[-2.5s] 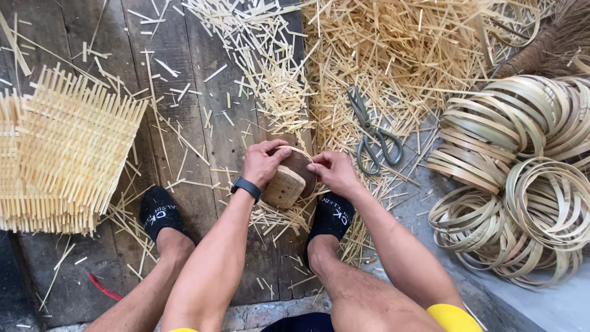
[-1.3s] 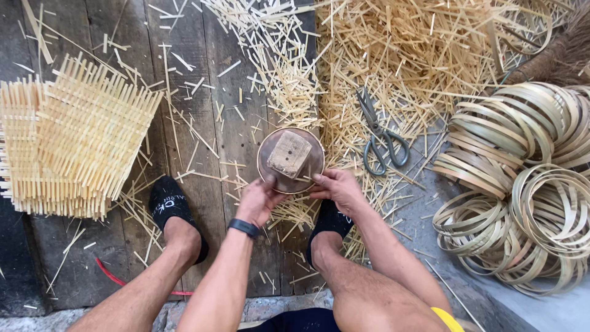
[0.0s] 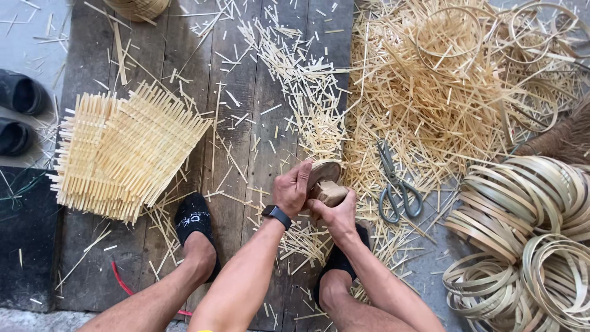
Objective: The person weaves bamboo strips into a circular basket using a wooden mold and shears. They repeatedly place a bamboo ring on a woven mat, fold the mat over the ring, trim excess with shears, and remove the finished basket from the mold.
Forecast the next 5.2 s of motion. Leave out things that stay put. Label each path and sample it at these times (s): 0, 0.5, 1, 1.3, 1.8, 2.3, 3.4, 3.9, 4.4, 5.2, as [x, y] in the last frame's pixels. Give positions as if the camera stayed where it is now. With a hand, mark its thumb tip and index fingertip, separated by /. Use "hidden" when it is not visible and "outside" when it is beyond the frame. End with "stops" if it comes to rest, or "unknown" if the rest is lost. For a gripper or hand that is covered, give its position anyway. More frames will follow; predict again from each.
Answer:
round wooden mold with block handle: [325, 184] [359, 205] [336, 207] [311, 196] [305, 197] hidden hidden hidden hidden hidden
small round bamboo basket: [318, 175] [283, 164] outside stops
woven bamboo mat: [154, 141] [154, 141] [154, 141] [154, 141] [173, 113] [309, 188] [319, 200] stops
thin bamboo ring: hidden hidden hidden hidden hidden hidden outside [518, 262] [378, 284] [354, 268]
left hand: [308, 164]/[309, 160] [256, 158]/[256, 155] [310, 186]/[313, 194] [284, 185]/[281, 179] [186, 158]/[183, 137] [283, 202]/[266, 179] [249, 168]/[232, 152] [378, 225]/[390, 215] [359, 220]/[371, 225] [320, 185]/[333, 219]
right hand: [311, 201]/[337, 188] [362, 214]/[368, 200] [347, 220]/[347, 195] [336, 198]/[328, 194] [349, 196]/[344, 192] [334, 193]/[338, 185] [569, 308]/[579, 307] outside [381, 283]/[377, 267] [339, 227]/[341, 213]

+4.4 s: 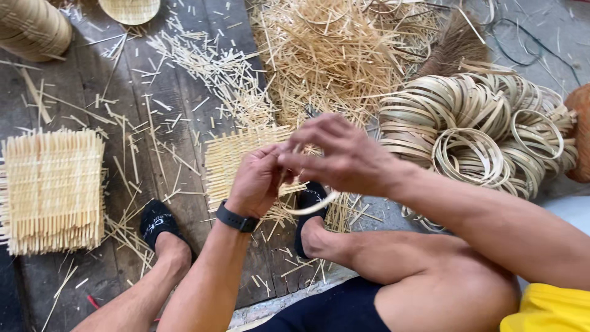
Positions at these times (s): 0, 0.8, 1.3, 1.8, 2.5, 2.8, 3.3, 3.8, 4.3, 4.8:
thin bamboo ring: [306, 183] [293, 189] [263, 165] [271, 157] [280, 174] hidden hidden hidden hidden hidden
thin bamboo ring: hidden hidden hidden hidden hidden hidden [480, 153] [275, 155] [274, 168] [265, 160]
left hand: [279, 146]/[291, 147] [244, 136]/[264, 160] [222, 133]/[227, 143] [231, 162]/[250, 163] [216, 141]/[223, 142] [219, 152]/[220, 146] [233, 150]/[233, 146] [229, 131]/[242, 142] [233, 136]/[227, 154] [219, 137]/[229, 152]
right hand: [304, 176]/[288, 153] [267, 159]/[264, 147] [292, 124]/[292, 142] [309, 121]/[309, 145] [309, 137]/[303, 141] [430, 109]/[430, 110] [452, 170]/[452, 167] [323, 149]/[316, 135] [295, 125]/[312, 143] [302, 122]/[304, 146]

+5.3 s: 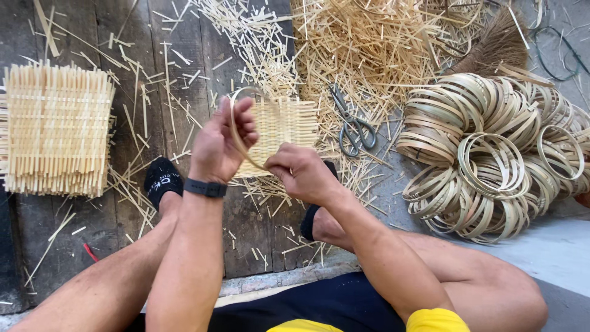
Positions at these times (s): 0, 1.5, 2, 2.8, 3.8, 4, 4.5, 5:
thin bamboo ring: [255, 129] [272, 133] [274, 156] [265, 144] [269, 145] [271, 143] [269, 145] [278, 147]
left hand: [222, 103]/[247, 108] [218, 103]/[233, 111] [239, 112]/[237, 133] [230, 126]/[229, 124] [236, 146]/[231, 140] [242, 142]/[235, 138] [241, 143]/[234, 140] [261, 125]/[265, 114]
right hand: [273, 170]/[271, 163] [329, 113]/[310, 124] [318, 117]/[311, 132] [296, 133]/[299, 127] [300, 131]/[297, 129] [305, 132]/[300, 131] [301, 134]/[302, 131] [264, 183]/[267, 130]

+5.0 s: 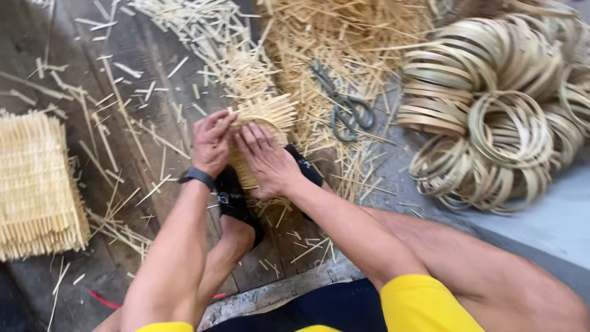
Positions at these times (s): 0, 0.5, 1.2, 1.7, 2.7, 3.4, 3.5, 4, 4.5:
round wooden mold with block handle: hidden hidden hidden hidden [237, 143] [238, 137] [238, 141] [243, 142] [253, 142]
woven bamboo mat: [258, 138] [253, 142] [259, 146] [248, 149] [236, 137] [235, 132] [237, 136] [242, 139] [249, 139]
thin bamboo ring: [259, 148] [253, 153] [257, 158] [247, 150] hidden hidden hidden hidden hidden
metal shears: [341, 103] [341, 103] [341, 103] [341, 103] [330, 107] [332, 111] [310, 148] [305, 142] [301, 130]
left hand: [234, 126]/[236, 113] [228, 121]/[229, 118] [234, 121]/[237, 119] [230, 115]/[233, 116] [248, 167]/[221, 151] [261, 155]/[223, 116] [263, 151]/[219, 119] [268, 153]/[232, 122] [271, 159]/[248, 121]
right hand: [252, 190]/[241, 133] [241, 178]/[228, 152] [244, 178]/[228, 153] [243, 110]/[249, 121] [339, 137]/[350, 122] [309, 138]/[313, 143] [293, 154]/[298, 157] [308, 154]/[324, 140] [313, 137]/[323, 126]

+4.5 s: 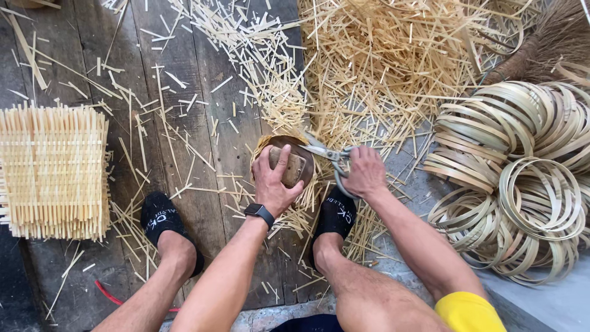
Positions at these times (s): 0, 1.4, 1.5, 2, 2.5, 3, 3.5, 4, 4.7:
woven bamboo mat: [284, 160] [282, 161] [282, 161] [279, 158] [284, 162] [287, 163] [288, 166] [285, 169] [284, 174]
metal shears: [334, 157] [339, 155] [339, 153] [337, 151] [332, 152] [328, 150] [328, 150] [325, 151] [368, 137]
left hand: [300, 183]/[287, 144] [289, 188]/[283, 142] [288, 190]/[288, 143] [305, 175]/[283, 146] [303, 185]/[296, 153] [296, 197]/[303, 165] [300, 190]/[290, 147] [292, 186]/[278, 145] [284, 155]/[263, 136]
right hand: [345, 167]/[357, 159] [350, 159]/[360, 155] [349, 161]/[360, 154] [347, 165]/[362, 150] [345, 164]/[357, 156] [342, 162]/[353, 152] [339, 162]/[353, 149] [343, 157]/[353, 148] [360, 154]/[380, 143]

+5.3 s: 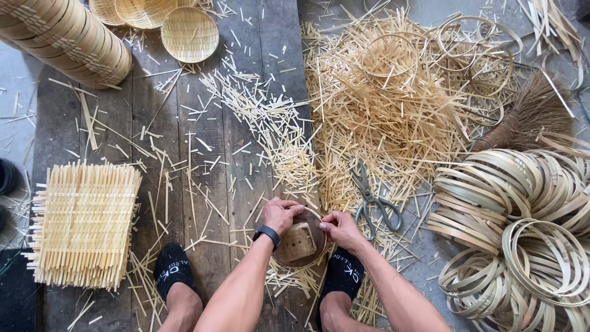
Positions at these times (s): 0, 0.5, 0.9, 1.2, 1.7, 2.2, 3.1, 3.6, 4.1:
round wooden mold with block handle: [299, 239] [296, 232] [294, 232] [290, 220] [287, 218] [305, 216] [299, 221] [307, 224] [313, 235]
woven bamboo mat: [299, 237] [295, 234] [292, 235] [289, 223] [282, 221] [298, 208] [291, 219] [301, 211] [266, 221]
left hand: [302, 209]/[296, 205] [273, 219]/[270, 220] [269, 221]/[266, 221] [278, 240]/[282, 238] [269, 233]/[267, 223] [283, 220]/[277, 202] [329, 237]/[330, 235] [293, 202]/[294, 199] [238, 197]/[247, 215]
right hand: [320, 224]/[321, 224] [320, 229]/[322, 227] [318, 225]/[319, 226] [311, 231]/[310, 234] [311, 225]/[314, 217] [306, 225]/[313, 211] [326, 220]/[322, 206] [301, 228]/[313, 215] [321, 245]/[320, 221]

